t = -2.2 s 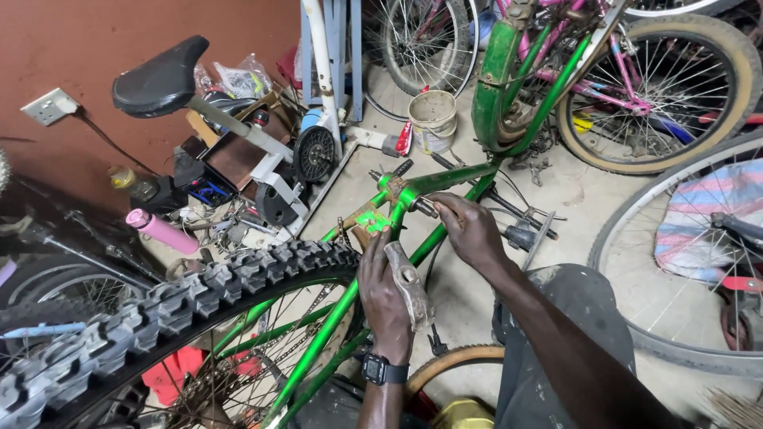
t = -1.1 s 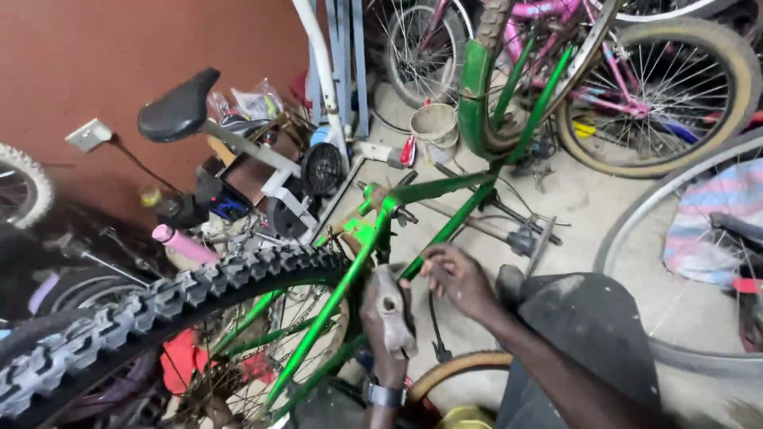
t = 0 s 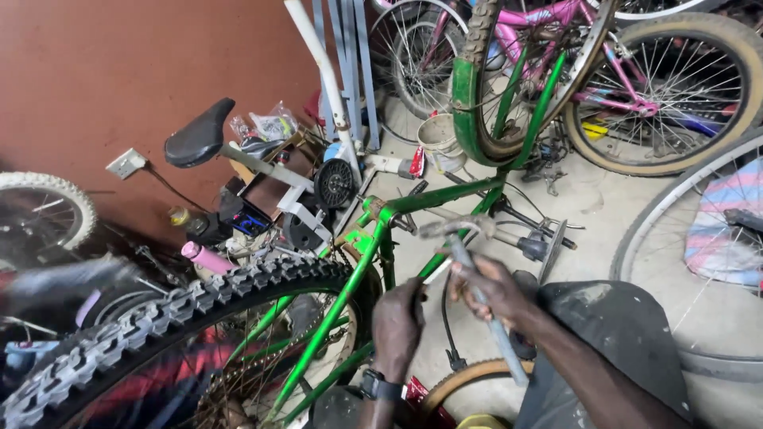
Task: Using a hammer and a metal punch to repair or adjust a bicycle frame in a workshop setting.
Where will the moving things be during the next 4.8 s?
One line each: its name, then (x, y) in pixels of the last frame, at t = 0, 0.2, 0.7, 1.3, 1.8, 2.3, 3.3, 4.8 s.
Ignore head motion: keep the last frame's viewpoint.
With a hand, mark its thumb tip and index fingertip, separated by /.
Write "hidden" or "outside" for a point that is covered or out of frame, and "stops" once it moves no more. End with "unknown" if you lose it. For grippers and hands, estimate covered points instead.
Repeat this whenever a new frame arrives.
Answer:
claw hammer with grey handle: (472, 272) (500, 256) (491, 253) (477, 257) (473, 265) (471, 265) (438, 258) (414, 389)
thin metal punch: (434, 275) (386, 276) (380, 218) (392, 233) (395, 234) (404, 236) hidden (359, 338)
left hand: (419, 297)/(422, 285) (395, 283)/(401, 280) (392, 221)/(391, 217) (399, 230)/(405, 225) (402, 229)/(405, 220) (403, 234)/(407, 222) (400, 226)/(402, 220) (364, 352)/(401, 347)
right hand: (456, 267)/(439, 252) (485, 247)/(473, 235) (478, 253)/(472, 252) (468, 261)/(462, 258) (461, 267)/(457, 264) (464, 270)/(459, 272) (446, 281)/(444, 249) (417, 253)/(422, 229)

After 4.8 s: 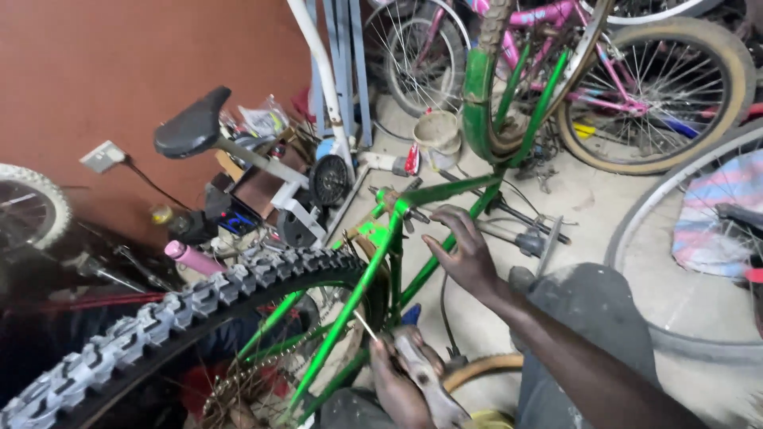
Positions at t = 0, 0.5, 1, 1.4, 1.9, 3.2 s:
claw hammer with grey handle: (427, 379) (433, 389) (436, 388) (433, 384) (435, 381) (440, 387)
thin metal punch: (368, 329) (387, 346) (391, 346) (390, 346) (393, 344) (397, 347)
left hand: (373, 343)/(412, 337) (394, 363)/(422, 358) (398, 361)/(416, 359) (399, 362)/(421, 355) stops
right hand: (427, 240)/(433, 216) (406, 220)/(411, 201) (408, 220)/(419, 200) (414, 221)/(419, 219) (415, 220)/(417, 225) (403, 225)/(414, 204)

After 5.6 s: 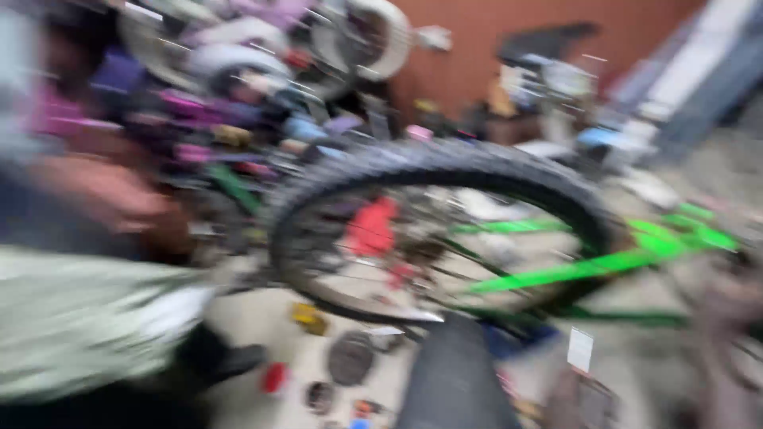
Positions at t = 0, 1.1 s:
right hand: (601, 202)/(611, 188) outside/(744, 402)

